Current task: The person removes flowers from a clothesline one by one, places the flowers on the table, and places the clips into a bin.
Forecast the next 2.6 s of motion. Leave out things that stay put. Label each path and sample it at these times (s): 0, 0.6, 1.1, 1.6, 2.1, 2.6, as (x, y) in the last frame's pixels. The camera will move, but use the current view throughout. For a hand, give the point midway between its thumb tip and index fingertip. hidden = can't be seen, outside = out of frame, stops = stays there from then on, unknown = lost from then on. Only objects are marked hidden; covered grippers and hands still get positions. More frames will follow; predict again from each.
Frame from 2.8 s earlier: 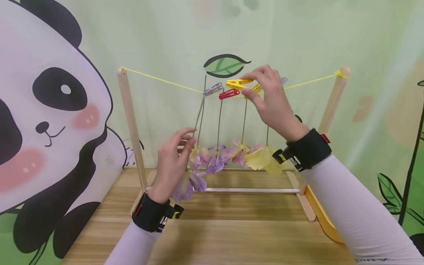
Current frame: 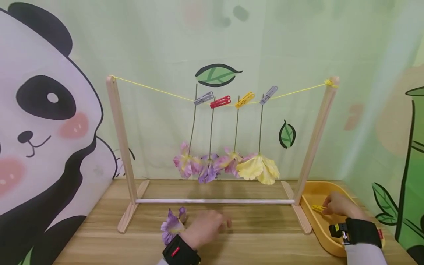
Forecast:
purple flower: (172, 225) (178, 232) stops
left hand: (222, 219) (223, 212) (212, 181) (204, 168) (197, 147) (194, 134)

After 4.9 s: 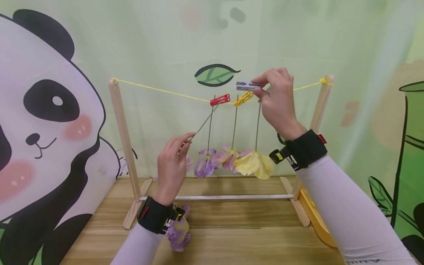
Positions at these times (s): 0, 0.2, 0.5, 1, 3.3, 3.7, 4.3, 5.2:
pink and yellow flower: hidden (165, 173) (166, 179) (171, 187) (170, 214) stops
gray clothespin: hidden (268, 93) (285, 103) (320, 128) hidden (325, 206) (325, 206) hidden

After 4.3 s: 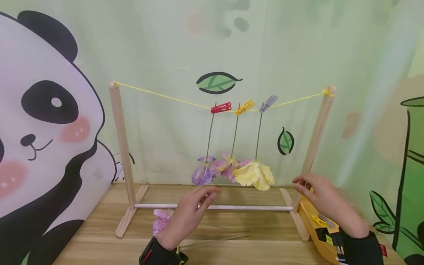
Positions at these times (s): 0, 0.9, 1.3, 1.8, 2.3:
left hand: (215, 189) (207, 169) (203, 148) (207, 132) unknown
right hand: (284, 181) (260, 155) (245, 124) (224, 107) unknown

